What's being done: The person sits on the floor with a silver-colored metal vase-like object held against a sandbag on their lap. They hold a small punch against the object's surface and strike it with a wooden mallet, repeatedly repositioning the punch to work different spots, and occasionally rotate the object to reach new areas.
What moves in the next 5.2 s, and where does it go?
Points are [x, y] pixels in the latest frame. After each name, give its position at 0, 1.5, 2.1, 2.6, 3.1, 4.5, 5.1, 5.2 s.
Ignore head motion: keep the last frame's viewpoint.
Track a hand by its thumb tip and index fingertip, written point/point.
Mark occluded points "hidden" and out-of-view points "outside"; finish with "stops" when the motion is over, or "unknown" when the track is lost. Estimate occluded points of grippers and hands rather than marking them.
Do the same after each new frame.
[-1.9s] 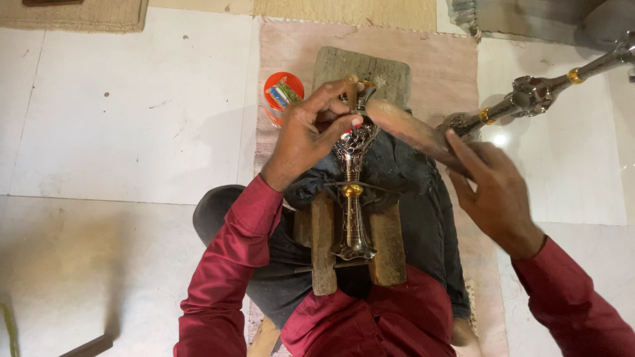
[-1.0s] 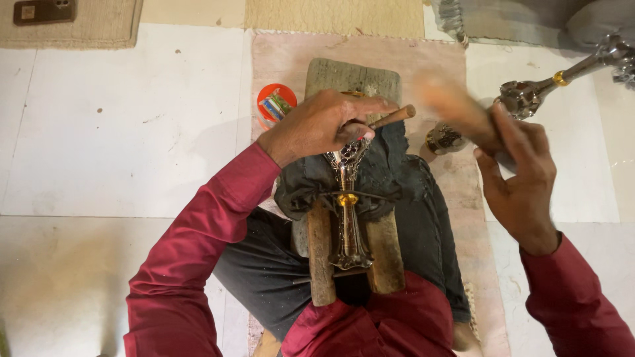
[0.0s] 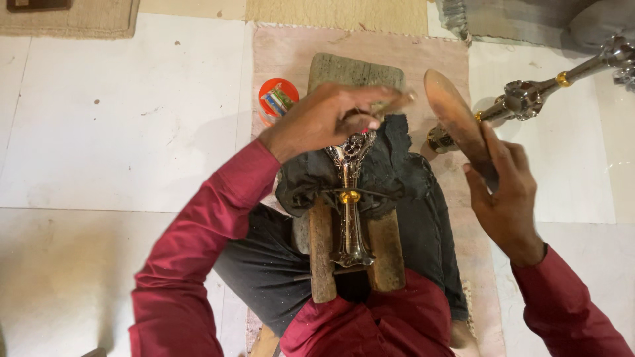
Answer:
wooden mallet stick: [463, 129] [385, 63] [388, 66] [395, 62] [416, 74] [453, 78] [430, 60] [443, 49]
small engraving punch: [391, 106] [322, 124] [327, 121] [329, 123] [333, 130] [343, 113] [347, 110] [349, 109]
left hand: [376, 122]/[402, 94] [343, 131]/[325, 116] [346, 130]/[332, 119] [347, 132]/[333, 112] [350, 132]/[341, 116] [353, 129]/[343, 99] stops
right hand: [468, 167]/[488, 124] [444, 78]/[385, 48] [442, 83]/[386, 45] [444, 84]/[404, 31] [466, 81]/[415, 50] [496, 86]/[448, 67] [469, 76]/[435, 33] [469, 81]/[454, 19]

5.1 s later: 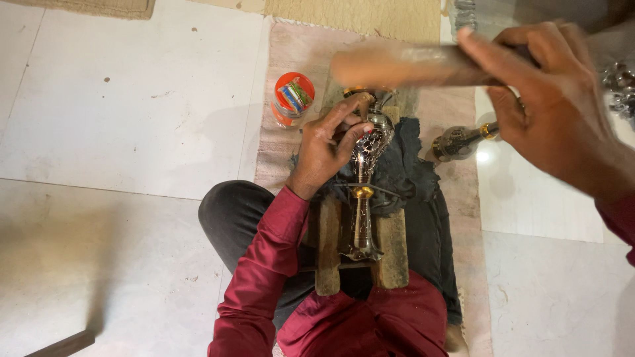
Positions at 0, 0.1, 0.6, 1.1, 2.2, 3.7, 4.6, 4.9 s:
wooden mallet stick: [451, 65] [465, 56] [460, 64] [455, 86] [447, 122] [413, 186] [490, 172] [442, 180]
small engraving punch: [362, 109] [363, 108] [364, 112] hidden [326, 97] [417, 141] [413, 135] [406, 133]
left hand: [364, 129]/[360, 95] [366, 129]/[361, 96] [363, 131]/[363, 99] [365, 133]/[367, 114] [341, 111]/[321, 76] [387, 144]/[427, 132] [388, 142]/[424, 124] [384, 143]/[413, 124]
right hand: [487, 84]/[460, 40] [487, 88]/[480, 27] [488, 89]/[469, 39] [514, 93]/[473, 75] [483, 142]/[469, 110] [416, 216]/[427, 178] [460, 199]/[497, 171] [435, 208]/[450, 175]

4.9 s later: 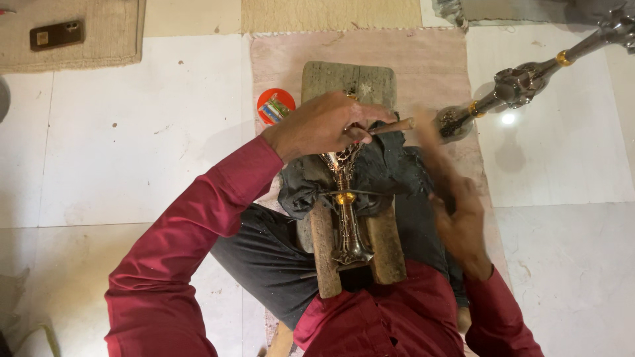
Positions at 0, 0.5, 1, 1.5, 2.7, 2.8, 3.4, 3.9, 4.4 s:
wooden mallet stick: [438, 167] [425, 168] [463, 158] [415, 164] [415, 124] [416, 119] [432, 118] [421, 157] [451, 147]
small engraving punch: [389, 128] [387, 131] [390, 132] [368, 103] [329, 175] [330, 171] [308, 161] [383, 118] [395, 124]
left hand: [370, 141]/[394, 119] [372, 143]/[397, 120] [356, 144]/[392, 121] [359, 123]/[375, 89] [340, 154]/[329, 144] [338, 151]/[328, 144] [327, 141]/[314, 133] [372, 134]/[388, 112] [374, 142]/[373, 137]
right hand: [435, 195]/[444, 161] [437, 194]/[435, 157] [458, 183]/[479, 147] [433, 196]/[429, 159] [412, 142]/[368, 130] [416, 139]/[370, 128] [466, 133]/[415, 119] [433, 182]/[432, 142] [450, 181]/[466, 143]

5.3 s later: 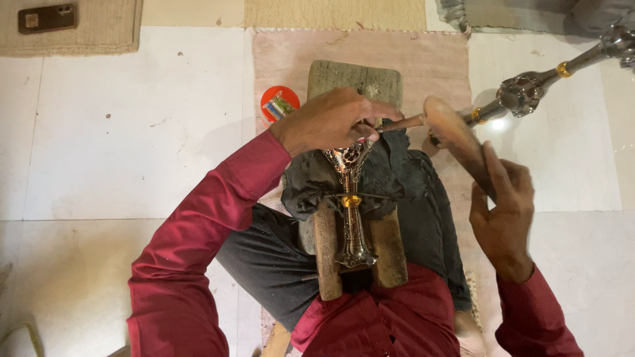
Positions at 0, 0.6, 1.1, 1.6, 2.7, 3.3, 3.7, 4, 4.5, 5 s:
wooden mallet stick: [468, 151] [498, 115] [458, 117] [441, 133] [463, 69] [442, 106] [414, 90] [399, 88] [358, 94] [403, 94]
small engraving punch: [399, 125] [388, 122] [379, 119] [366, 117] [353, 112] [339, 128] [323, 140] [320, 143] [317, 138] [319, 143]
left hand: [373, 140]/[397, 119] [365, 137]/[388, 114] [363, 135]/[383, 105] [358, 137]/[370, 106] [352, 134]/[352, 103] [344, 139]/[345, 118] [345, 139]/[348, 124] [342, 138]/[338, 123] [339, 137]/[332, 133] [339, 145]/[332, 136]
right hand: [478, 185]/[487, 146] [480, 164]/[507, 123] [487, 140]/[479, 108] [475, 155]/[456, 126] [468, 108]/[479, 47] [472, 125]/[430, 100] [465, 95]/[407, 87] [444, 84]/[380, 84] [412, 88]/[345, 81] [436, 101]/[379, 90]

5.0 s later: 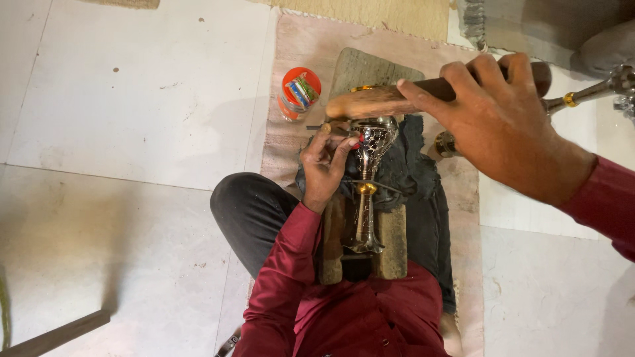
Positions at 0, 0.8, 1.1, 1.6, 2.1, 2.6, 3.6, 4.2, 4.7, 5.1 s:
wooden mallet stick: [432, 92] [390, 94] [399, 91] [424, 113] [420, 163] [477, 189] [422, 176] [453, 160] [452, 173] [449, 182]
small engraving punch: [335, 131] [332, 147] [332, 148] [330, 127] [386, 148] [391, 158] [387, 150] [384, 147] [396, 150] [397, 154]
left hand: [354, 136]/[349, 125] [351, 137]/[340, 126] [351, 139]/[339, 128] [342, 137]/[333, 123] [372, 156]/[393, 142] [359, 157]/[398, 149] [361, 150]/[398, 143] [362, 153]/[389, 135] [370, 150]/[402, 139] [371, 155]/[398, 146]
right hand: [462, 104]/[409, 85] [389, 114]/[352, 90] [395, 114]/[351, 84] [461, 139]/[427, 104] [435, 200]/[438, 164] [461, 203]/[497, 187] [432, 210]/[440, 178] [465, 186]/[479, 160] [461, 210]/[474, 183] [448, 210]/[458, 188]

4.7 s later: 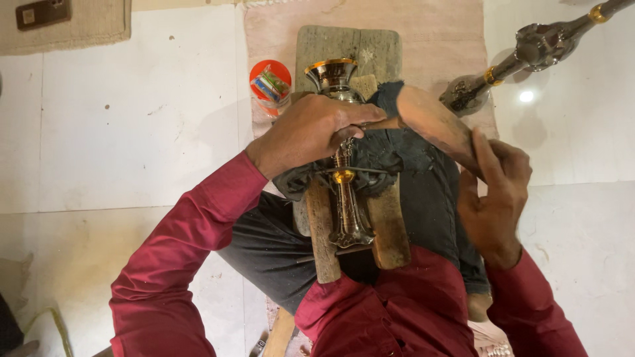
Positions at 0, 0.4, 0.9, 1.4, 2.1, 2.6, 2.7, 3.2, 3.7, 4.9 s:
wooden mallet stick: [453, 137] [450, 148] [415, 121] [439, 109] [446, 122] [443, 128] [444, 123] [414, 107] [433, 111] [434, 116]
small engraving punch: [379, 125] [384, 129] [358, 121] [358, 122] [378, 114] [387, 117] [377, 105] [344, 124] [336, 134] [318, 96]
left hand: [351, 131]/[382, 111] [356, 135]/[382, 119] [343, 131]/[355, 108] [338, 136]/[356, 107] [361, 129]/[381, 101] [358, 124]/[385, 106] [368, 116]/[387, 96] [342, 126]/[341, 110] [340, 134]/[353, 113] [336, 107]/[326, 86]
right hand: [474, 176]/[478, 144] [457, 179]/[458, 153] [443, 152]/[430, 116] [473, 125]/[463, 94] [471, 159]/[473, 119] [455, 166]/[465, 124] [453, 164]/[469, 121] [450, 130]/[433, 96] [471, 123]/[466, 97] [450, 156]/[456, 113]

